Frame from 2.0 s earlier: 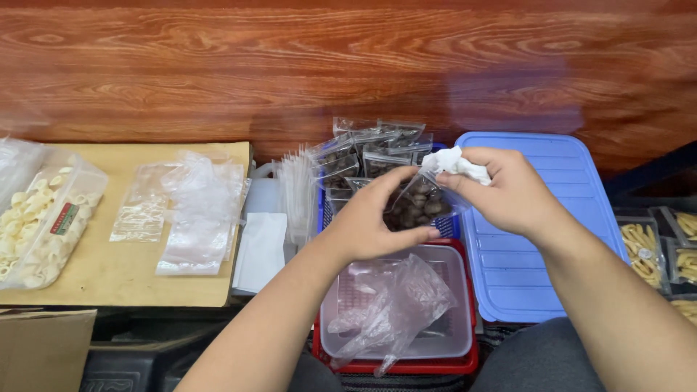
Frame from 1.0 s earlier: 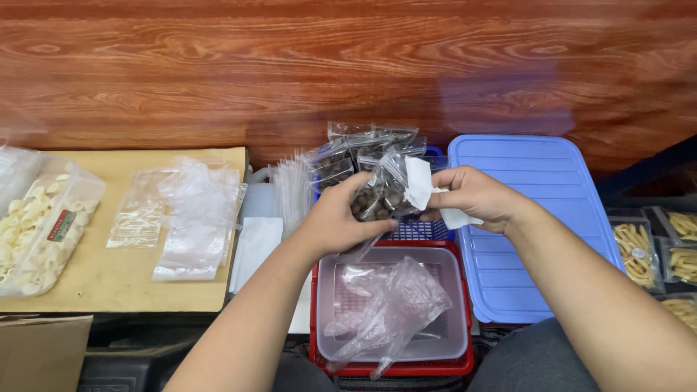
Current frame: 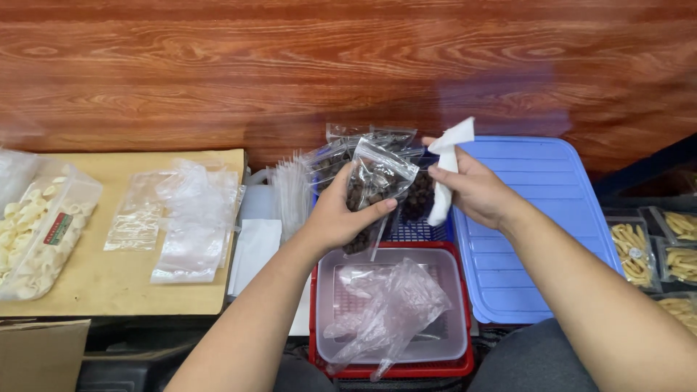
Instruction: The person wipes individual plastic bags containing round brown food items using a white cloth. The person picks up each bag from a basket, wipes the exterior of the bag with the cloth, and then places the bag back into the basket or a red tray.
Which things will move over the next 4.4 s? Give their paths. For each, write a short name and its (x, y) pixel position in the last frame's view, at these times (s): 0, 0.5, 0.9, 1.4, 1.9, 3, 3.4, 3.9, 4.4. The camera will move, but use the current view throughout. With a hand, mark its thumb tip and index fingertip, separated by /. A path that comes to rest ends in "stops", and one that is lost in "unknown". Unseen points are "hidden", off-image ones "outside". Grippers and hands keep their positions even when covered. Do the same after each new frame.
white cloth: (446, 163) (433, 194) (422, 191) (429, 197) (427, 191) (430, 163) (358, 225) (389, 184) (375, 198)
clear bag of round brown snacks: (372, 194) (381, 218) (386, 215) (384, 211) (394, 212) (382, 207) (353, 181) (379, 220) (369, 194)
left hand: (398, 204)/(371, 159) (404, 246)/(400, 191) (408, 253)/(403, 192) (409, 245)/(385, 171) (410, 250)/(396, 180) (395, 180)/(380, 150) (331, 158)/(331, 150) (359, 170)/(396, 176) (336, 164)/(378, 170)
right hand: (423, 167)/(419, 140) (416, 182)/(418, 174) (422, 178)/(410, 182) (404, 203)/(409, 195) (401, 190)/(402, 189) (408, 172)/(406, 177) (357, 276)/(335, 236) (377, 234)/(368, 182) (360, 264)/(351, 201)

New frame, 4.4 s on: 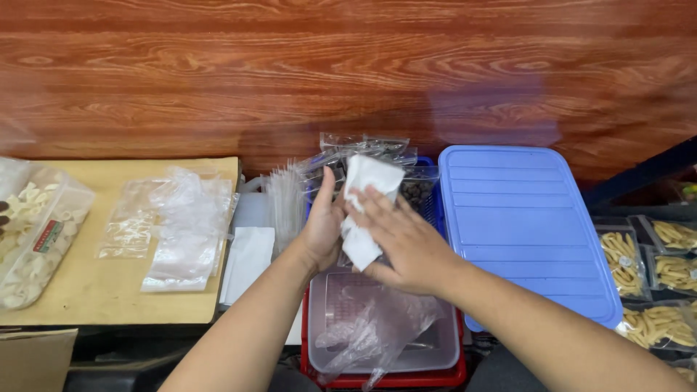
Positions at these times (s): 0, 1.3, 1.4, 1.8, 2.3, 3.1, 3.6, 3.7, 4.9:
white cloth: (367, 205) (429, 188) (424, 198) (423, 191) (399, 198) (428, 194) (399, 205) (407, 187) (392, 204)
clear bag of round brown snacks: (362, 201) (410, 219) (407, 227) (414, 233) (414, 233) hidden hidden hidden hidden
clear bag of round brown snacks: hidden hidden hidden (355, 206) (360, 203) (384, 195) (353, 215) (351, 220) (366, 234)
left hand: (329, 171)/(371, 177) (358, 221)/(359, 196) (356, 225)/(360, 197) (345, 199)/(349, 186) (348, 195)/(351, 191) (379, 175)/(384, 167) (339, 165)/(357, 168) (338, 167)/(352, 173) (386, 206)/(382, 192)
right hand: (352, 271)/(344, 209) (426, 207)/(429, 202) (423, 219)/(422, 213) (414, 215)/(426, 198) (400, 208)/(391, 197) (378, 213)/(382, 179) (390, 200)/(376, 190) (403, 181)/(391, 160) (391, 206)/(388, 195)

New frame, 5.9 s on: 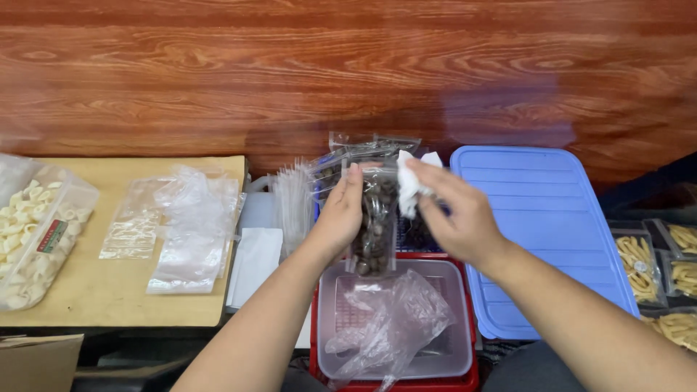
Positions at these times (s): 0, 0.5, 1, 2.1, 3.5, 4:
white cloth: (412, 181) (373, 206) (385, 220) (403, 213) (440, 184) (509, 164)
clear bag of round brown snacks: (374, 220) (358, 185) (338, 180) (364, 198) (409, 205) (425, 160)
left hand: (369, 158)/(380, 166) (329, 158)/(361, 141) (278, 149)/(320, 144) (402, 208)/(345, 135) (424, 229)/(415, 163) (374, 219)/(368, 191)
right hand: (420, 194)/(408, 170) (353, 260)/(348, 215) (387, 245)/(382, 195) (393, 225)/(375, 227) (386, 215)/(407, 182) (452, 155)/(488, 154)

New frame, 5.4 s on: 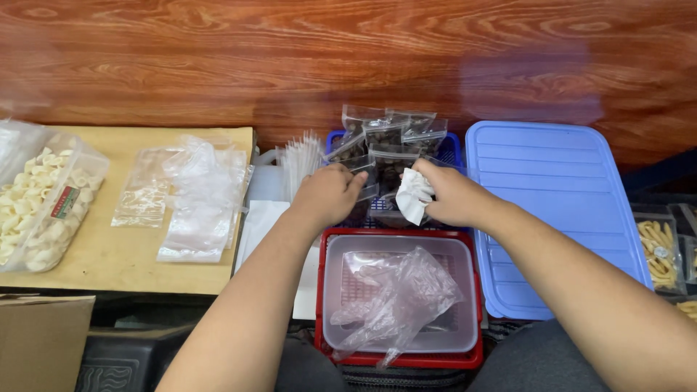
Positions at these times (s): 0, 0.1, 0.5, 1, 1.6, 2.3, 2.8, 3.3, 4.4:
white cloth: (414, 195) (415, 196) (417, 202) (417, 194) (429, 163) (395, 190) (438, 172) (442, 191) (485, 120)
clear bag of round brown snacks: (348, 154) (348, 154) (350, 154) (360, 155) (393, 167) (388, 235) (394, 216) (386, 216) (399, 177)
left hand: (365, 176)/(358, 191) (355, 170)/(351, 169) (343, 177)/(340, 173) (353, 145)/(353, 140) (382, 139)/(363, 118) (423, 211)/(421, 162) (429, 238)/(426, 190) (422, 217)/(385, 181) (413, 194)/(375, 121)
right hand: (428, 205)/(413, 181) (419, 207)/(410, 185) (428, 212)/(414, 185) (414, 207)/(413, 178) (420, 169)/(422, 159) (402, 194)/(382, 153) (431, 158)/(413, 148) (420, 180)/(420, 190) (473, 125)/(463, 107)

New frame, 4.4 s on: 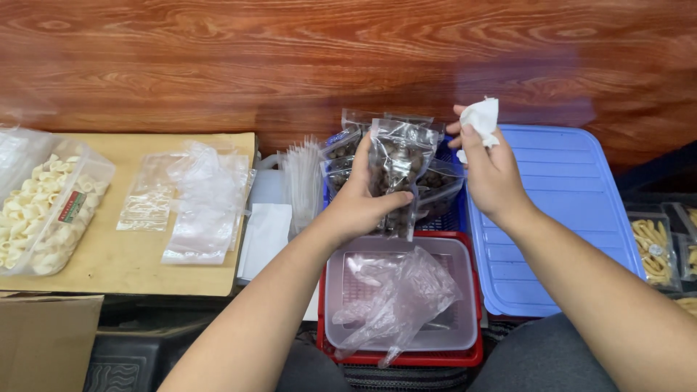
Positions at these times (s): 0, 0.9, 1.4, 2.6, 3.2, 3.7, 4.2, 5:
white cloth: (479, 122) (413, 162) (376, 220) (431, 173) (405, 179) (428, 160) (447, 158) (461, 139)
clear bag of round brown snacks: (397, 176) (408, 224) (376, 166) (397, 172) (397, 217) (409, 216) (407, 188) (401, 146)
left hand: (411, 193)/(373, 124) (398, 158)/(430, 144) (339, 141)/(368, 137) (394, 158)/(389, 129) (387, 148)/(420, 147) (430, 194)/(441, 183) (426, 210)/(405, 188) (351, 195)/(339, 152)
right hand: (467, 126)/(458, 110) (413, 176)/(404, 133) (364, 248)/(358, 193) (434, 168)/(421, 147) (394, 210)/(400, 137) (443, 151)/(428, 189) (428, 160)/(435, 170) (439, 138)/(444, 139)

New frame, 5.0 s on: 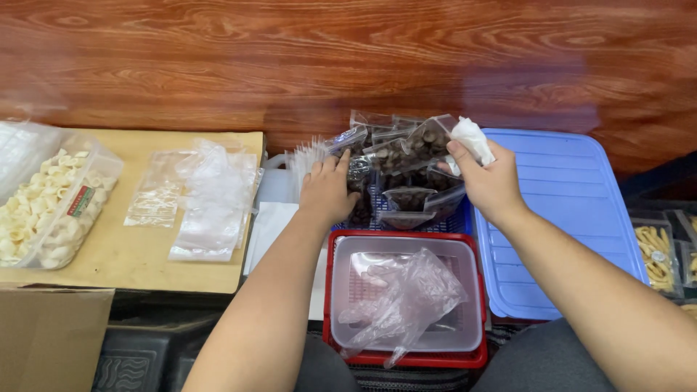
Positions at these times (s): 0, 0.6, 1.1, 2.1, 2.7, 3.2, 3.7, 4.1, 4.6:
white cloth: (469, 143) (449, 136) (401, 157) (414, 154) (453, 122) (503, 121) (428, 174) (419, 171) (448, 169)
clear bag of round brown snacks: (412, 147) (388, 138) (365, 177) (364, 191) (377, 176) stops
clear bag of round brown snacks: hidden hidden hidden (396, 163) (406, 141) (422, 152) (410, 223) (405, 179) (413, 209)
left hand: (358, 196)/(346, 153) (354, 185)/(336, 157) (360, 225)/(360, 215) (360, 168)/(352, 152) (363, 171)/(354, 157) (403, 159)/(388, 114) (433, 219)/(429, 163) (420, 207)/(410, 143) (429, 242)/(429, 186)
right hand: (447, 140)/(452, 142) (431, 134)/(433, 131) (389, 168)/(391, 155) (412, 171)/(411, 150) (432, 129)/(440, 117) (466, 127)/(476, 109) (418, 208)/(411, 164) (409, 203)/(417, 146) (433, 181)/(425, 158)

